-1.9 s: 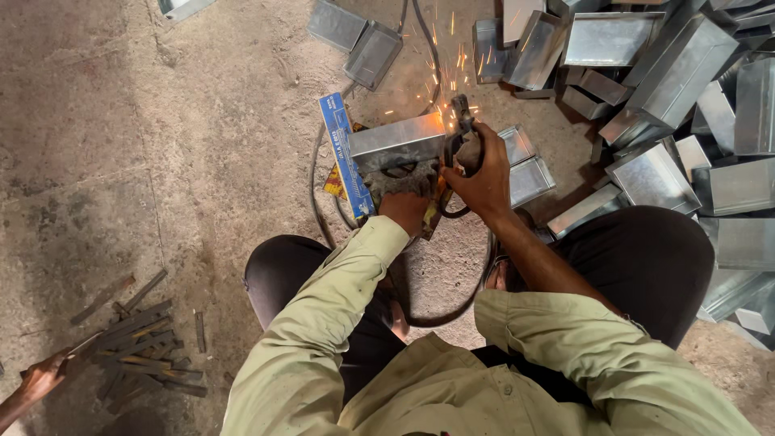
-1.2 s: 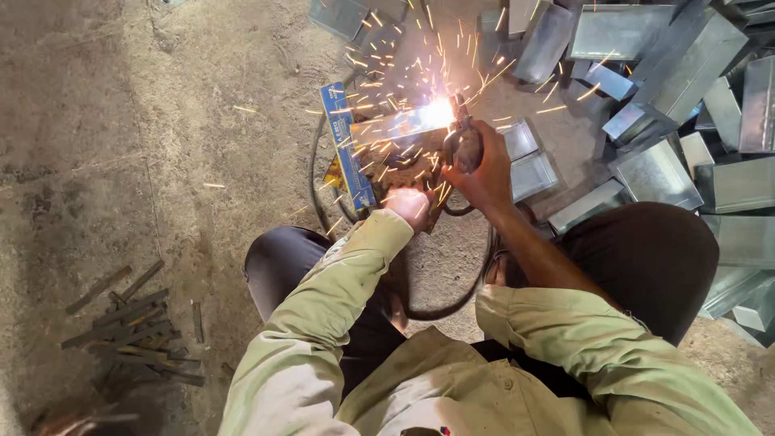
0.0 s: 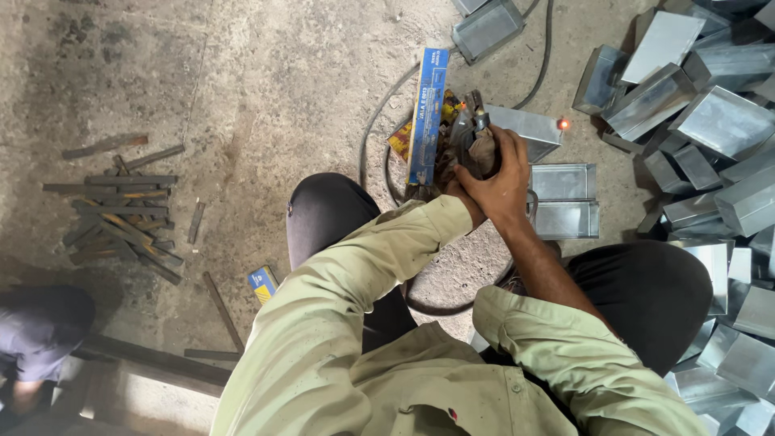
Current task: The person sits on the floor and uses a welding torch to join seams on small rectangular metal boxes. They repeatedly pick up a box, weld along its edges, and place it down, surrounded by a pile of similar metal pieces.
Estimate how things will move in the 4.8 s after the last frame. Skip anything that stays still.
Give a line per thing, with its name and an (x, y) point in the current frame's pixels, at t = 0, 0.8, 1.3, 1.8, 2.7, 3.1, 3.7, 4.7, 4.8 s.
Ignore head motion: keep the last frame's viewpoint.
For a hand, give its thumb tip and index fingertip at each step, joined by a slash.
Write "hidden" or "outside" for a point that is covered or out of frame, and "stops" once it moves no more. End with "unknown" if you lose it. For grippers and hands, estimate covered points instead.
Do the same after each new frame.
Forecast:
small rectangular metal box: (518, 132) (505, 118) (498, 110) (491, 97) stops
black welding torch with cable: (476, 136) (563, 127) (621, 122) (667, 101) (716, 161) (691, 166) (654, 172) (631, 153) (635, 151)
left hand: (480, 174)/(492, 162) (502, 194)/(512, 182) (515, 114)/(535, 80) (489, 160)/(509, 126) outside/(591, 428) outside outside (535, 142)/(554, 116) (519, 107)/(530, 80)
right hand: (459, 169)/(492, 126) (469, 155)/(497, 123) (594, 138)/(653, 116) (636, 130)/(675, 117) (698, 172)/(755, 162) (666, 184)/(726, 161) (628, 193)/(683, 165) (662, 132)/(641, 151) (662, 132)/(639, 137)

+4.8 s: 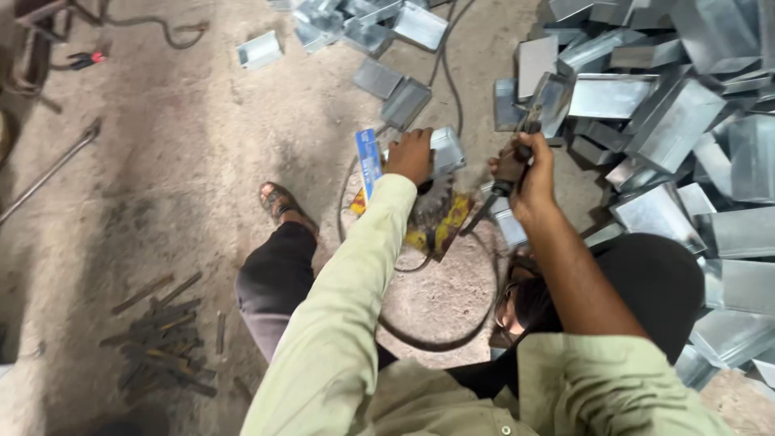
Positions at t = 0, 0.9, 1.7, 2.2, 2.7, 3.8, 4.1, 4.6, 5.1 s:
small rectangular metal box: (429, 154) (424, 138) (425, 141) (431, 141) (430, 137) (436, 137) (423, 136) (412, 138) (416, 134)
black welding torch with cable: (517, 157) (494, 120) (484, 129) (486, 127) (486, 126) (497, 108) (532, 100) (498, 115) (466, 163)
left hand: (430, 155)/(430, 133) (426, 136)/(430, 128) (433, 168)/(431, 160) (434, 169)/(433, 163) (436, 165)/(435, 166) (443, 138)/(440, 120) (428, 123)/(423, 101) (408, 133)/(415, 102) (400, 130)/(412, 107)
right hand: (527, 138)/(516, 146) (481, 129)/(503, 118) (470, 158)/(493, 115) (471, 155)/(497, 114) (476, 153)/(492, 119) (479, 129)/(509, 92) (515, 124)/(548, 97) (480, 139)/(514, 108) (451, 184)/(477, 147)

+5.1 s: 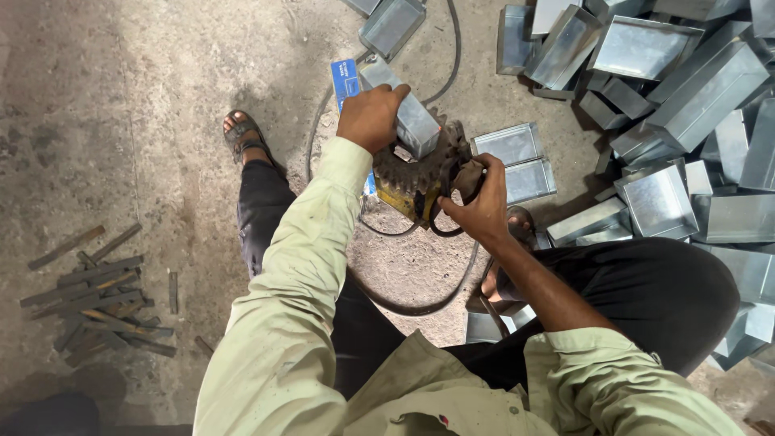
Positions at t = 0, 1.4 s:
left hand: (386, 122)/(403, 92) (388, 97)/(389, 76)

